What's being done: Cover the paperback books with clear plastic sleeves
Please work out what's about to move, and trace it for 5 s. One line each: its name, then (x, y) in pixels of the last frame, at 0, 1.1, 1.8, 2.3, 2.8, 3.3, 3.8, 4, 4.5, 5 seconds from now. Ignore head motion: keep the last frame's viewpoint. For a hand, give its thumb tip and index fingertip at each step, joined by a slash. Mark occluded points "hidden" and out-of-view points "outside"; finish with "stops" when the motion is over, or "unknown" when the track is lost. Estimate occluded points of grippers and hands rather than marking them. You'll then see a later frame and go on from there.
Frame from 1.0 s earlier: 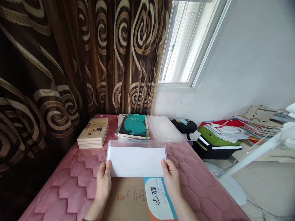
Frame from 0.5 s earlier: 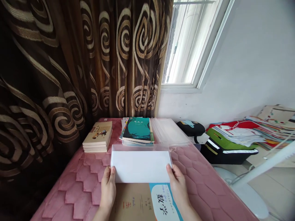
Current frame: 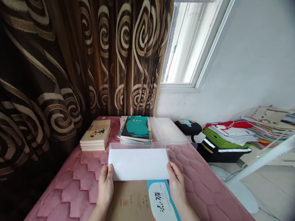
left hand: (112, 165)/(112, 173) (112, 165)/(113, 172) (112, 165)/(111, 173) (111, 166)/(111, 173) (111, 165)/(112, 171) (110, 166)/(112, 172) (111, 165)/(112, 170) (111, 165)/(112, 171) (111, 166)/(111, 172) (141, 203)/(143, 195)
right hand: (167, 164)/(163, 165) (167, 165)/(167, 173) (167, 165)/(165, 170) (166, 165)/(167, 173) (166, 165)/(168, 174) (166, 165)/(168, 174) (166, 165)/(165, 170) (166, 165)/(166, 172) (166, 165)/(165, 169) (162, 160)/(165, 166)

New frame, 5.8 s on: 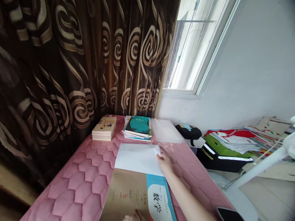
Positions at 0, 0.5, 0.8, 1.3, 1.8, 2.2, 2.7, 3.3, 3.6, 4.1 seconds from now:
right hand: (157, 154)/(160, 160) (156, 155)/(157, 158) (158, 156)/(156, 150) (157, 156)/(155, 152) (141, 156)/(141, 150) (147, 158)/(152, 151) (141, 153)/(144, 148) (149, 153)/(154, 148) unknown

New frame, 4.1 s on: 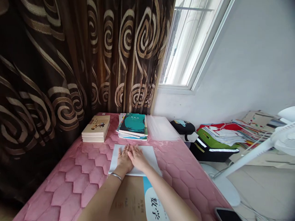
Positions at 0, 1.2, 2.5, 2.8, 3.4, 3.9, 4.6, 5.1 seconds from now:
left hand: (134, 158)/(132, 146) (135, 155)/(133, 146) (112, 164)/(115, 157) (112, 164)/(116, 157) (112, 163)/(116, 157) (112, 164)/(116, 157) (111, 163)/(115, 157) (155, 164)/(154, 156)
right hand: (129, 152)/(132, 145) (137, 153)/(141, 147) (115, 152)/(120, 148) (114, 146)/(120, 145) (115, 145)/(120, 145) (115, 144)/(119, 144) (156, 158)/(152, 159) (156, 158)/(155, 156)

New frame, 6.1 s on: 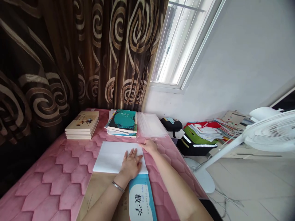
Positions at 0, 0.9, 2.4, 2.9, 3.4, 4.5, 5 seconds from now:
blue math textbook: (120, 179) (120, 179) (123, 178) (122, 179) (122, 175) hidden (134, 174)
clear plastic book sleeve: (121, 157) (121, 157) (123, 157) (120, 158) (96, 169) hidden (117, 167)
left hand: (141, 162)/(142, 156) (137, 159)/(138, 152) (114, 145)/(115, 141) (110, 146)/(110, 144) (86, 165)/(76, 170) unknown
right hand: (140, 145)/(143, 148) (138, 149)/(135, 145) unknown

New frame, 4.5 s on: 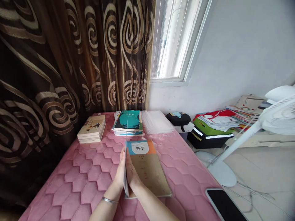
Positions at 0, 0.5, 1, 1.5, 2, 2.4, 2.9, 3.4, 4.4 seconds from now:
blue math textbook: hidden (143, 169) (145, 168) (145, 168) (146, 167) (145, 167) (145, 168) (134, 164) (133, 164)
clear plastic book sleeve: hidden (127, 164) (135, 161) (145, 168) (146, 167) (145, 167) (145, 168) (134, 164) (133, 164)

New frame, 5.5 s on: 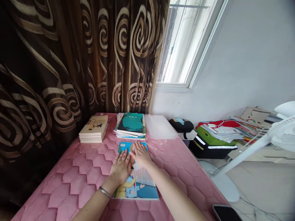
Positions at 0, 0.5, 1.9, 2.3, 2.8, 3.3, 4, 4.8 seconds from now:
blue math textbook: (134, 169) (134, 169) (134, 169) (134, 169) (134, 169) (134, 169) (136, 169) (129, 133)
clear plastic book sleeve: (134, 169) (134, 169) (134, 169) (134, 169) (134, 169) (134, 169) (136, 169) (129, 133)
left hand: (130, 164)/(130, 154) (129, 164)/(130, 154) (135, 163)/(132, 153) (128, 152)/(125, 144) (127, 152)/(125, 145) (126, 154)/(126, 147) (120, 171)/(118, 160) (109, 162)/(108, 157)
right hand: (130, 152)/(133, 144) (132, 162)/(136, 152) (140, 180)/(138, 166) (139, 180)/(138, 166) (138, 151)/(139, 144) (136, 179)/(140, 166) (144, 164)/(145, 162) (148, 146)/(140, 140)

